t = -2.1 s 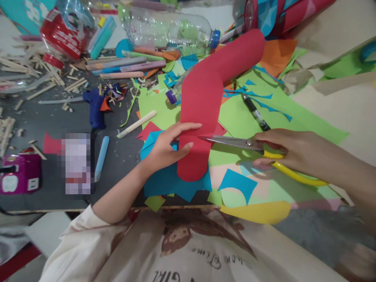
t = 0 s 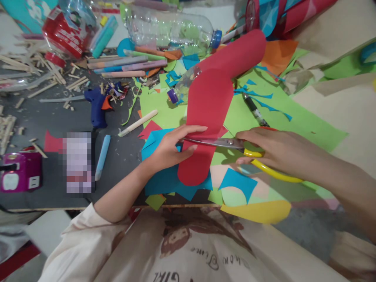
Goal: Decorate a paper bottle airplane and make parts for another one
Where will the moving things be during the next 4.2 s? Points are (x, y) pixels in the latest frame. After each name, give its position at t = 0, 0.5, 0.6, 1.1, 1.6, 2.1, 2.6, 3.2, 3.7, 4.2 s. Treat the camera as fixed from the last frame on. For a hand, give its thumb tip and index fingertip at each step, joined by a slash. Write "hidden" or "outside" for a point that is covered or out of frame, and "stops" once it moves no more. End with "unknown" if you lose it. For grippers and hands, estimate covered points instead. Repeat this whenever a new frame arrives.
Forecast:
scissors with red and yellow handles: (243, 147) (244, 149) (246, 148) (302, 126) (304, 119) (311, 119) stops
red rounded paper piece: (209, 102) (206, 101) (203, 102) (193, 103) (219, 135) (222, 129) (229, 128) stops
red rounded paper piece: (194, 165) (194, 165) (194, 163) (186, 152) (185, 167) (185, 162) stops
cream highlighter pen: (138, 123) (138, 123) (138, 123) (138, 123) (138, 123) (138, 123) (127, 106) (131, 98) stops
left hand: (195, 144)/(206, 130) (196, 143)/(205, 129) (192, 140)/(203, 127) (189, 127)/(192, 127) (191, 147)/(207, 145) (185, 131)/(194, 129) (134, 113)/(137, 108) (156, 116)/(157, 109) (150, 105)/(156, 100) (144, 98)/(144, 104)
right hand: (232, 156)/(235, 146) (234, 156)/(235, 147) (237, 155)/(238, 147) (292, 134)/(295, 123) (304, 125)/(307, 113) (203, 156)/(196, 143) (196, 154)/(187, 138) (198, 153)/(189, 138) stops

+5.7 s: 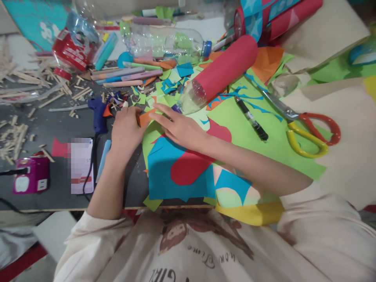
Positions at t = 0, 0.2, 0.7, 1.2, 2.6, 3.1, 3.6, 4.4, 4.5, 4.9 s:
red rounded paper piece: (220, 133) (220, 133) (220, 133) (220, 133) (216, 145) (219, 154) (242, 132) (247, 127) stops
red rounded paper piece: (189, 168) (189, 168) (189, 168) (189, 168) (189, 168) (190, 164) (203, 175) (196, 151) (196, 151) (228, 110)
blue paper sheet: (168, 168) (168, 168) (168, 168) (168, 168) (168, 168) (188, 181) (190, 188) (192, 178) (192, 178) (191, 168)
orange paper sheet: (145, 118) (141, 117) (136, 117) (129, 117) (120, 135) (126, 137) stops
light green paper sheet: (156, 132) (153, 133) (148, 136) (159, 115) (156, 122) stops
left hand: (149, 119)/(144, 117) (147, 123)/(143, 121) (157, 128)/(151, 121) (142, 127)/(146, 119) (125, 131)/(109, 112) (190, 171)/(190, 148) (195, 185)/(200, 157) (187, 158)/(194, 141) (182, 160)/(191, 144) (181, 172)/(190, 154)
right hand: (167, 125)/(147, 118) (162, 123)/(140, 113) (147, 116)/(129, 109) (138, 157)/(122, 139) (215, 152)/(206, 134) (220, 144)/(216, 150) (247, 122)/(238, 115) (211, 155)/(198, 141) (211, 154)/(200, 141) (242, 124)/(247, 119)

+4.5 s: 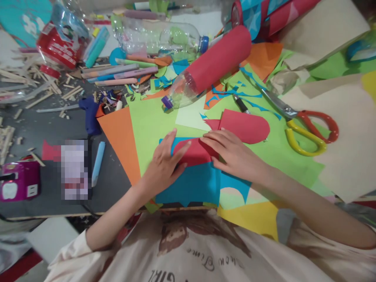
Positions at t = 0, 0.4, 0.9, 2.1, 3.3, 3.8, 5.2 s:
red rounded paper piece: (194, 151) (227, 109) (187, 118) stops
blue paper sheet: (191, 179) (190, 169) (209, 170) (206, 166) (208, 165) stops
left hand: (180, 161)/(189, 144) (180, 173)/(188, 155) (193, 162)/(195, 150) (174, 148)/(175, 143) (183, 153)/(184, 148) (180, 151)/(180, 143) (179, 152)/(180, 140)
right hand: (210, 154)/(198, 141) (241, 123)/(247, 118) (200, 133)/(195, 132) (198, 133)/(190, 135) stops

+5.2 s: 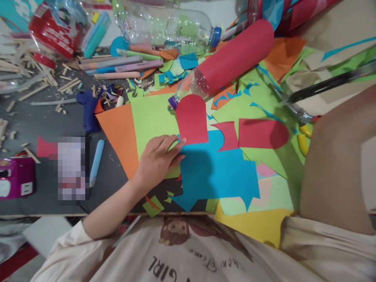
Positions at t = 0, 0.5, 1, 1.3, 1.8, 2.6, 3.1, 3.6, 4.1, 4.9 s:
red rounded paper piece: (192, 120) (193, 120) (193, 120) (193, 120) (193, 120) (193, 120) (193, 120) (167, 127) (151, 126) (151, 126)
blue paper sheet: (213, 169) (213, 169) (213, 169) (213, 169) (213, 169) (213, 169) (213, 169) (213, 169) (213, 169) (158, 132)
black marker pen: hidden (265, 124) (253, 138) (253, 138) (253, 138) (258, 121) (258, 122) (282, 119) (232, 115) (232, 115)
left hand: (183, 153)/(185, 141) (182, 153)/(186, 143) (182, 154)/(185, 143) (181, 153)/(185, 143) (180, 152)/(184, 144) (182, 152)/(184, 143) (182, 152)/(185, 143) (162, 144)/(162, 133) (188, 145)/(186, 123) (123, 113)/(115, 99)

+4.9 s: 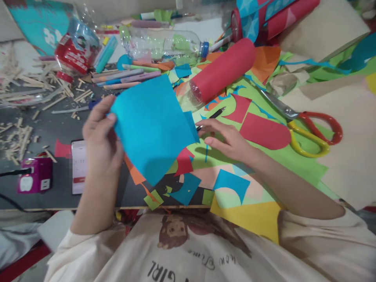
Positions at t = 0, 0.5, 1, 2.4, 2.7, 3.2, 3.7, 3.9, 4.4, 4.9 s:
blue paper sheet: (153, 127) (205, 153) (202, 151) (195, 158) (194, 157) (193, 159) (193, 161) (195, 163) (193, 167) (188, 166)
left hand: (127, 116)/(121, 105) (183, 135)/(179, 130) (192, 147)/(185, 150) (175, 137)/(182, 134) (176, 136)/(182, 132) (176, 135)/(182, 131) (172, 131)/(179, 130) (178, 135)/(183, 132) (182, 137)/(188, 132) (180, 138)/(189, 131)
right hand: (201, 139)/(193, 129) (212, 126)/(208, 118) (199, 140)/(194, 131) (186, 128)/(194, 131) (187, 129)/(194, 129) (189, 126)/(195, 131) (191, 122)/(199, 130) (190, 124)/(197, 133) (186, 129)/(195, 137) (182, 129)/(194, 139)

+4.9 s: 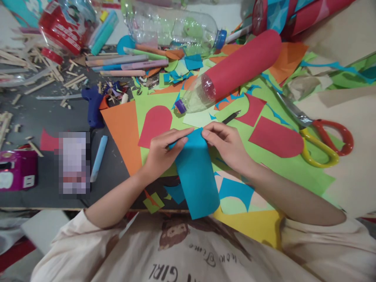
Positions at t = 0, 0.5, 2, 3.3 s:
blue paper sheet: (197, 172) (204, 188) (225, 133) (201, 132)
left hand: (188, 139)/(198, 131) (198, 146)/(191, 149) (186, 139)/(176, 144) (187, 134)/(182, 121)
right hand: (194, 130)/(204, 140) (188, 150)/(199, 154) (247, 95)/(250, 100) (208, 120)/(212, 122)

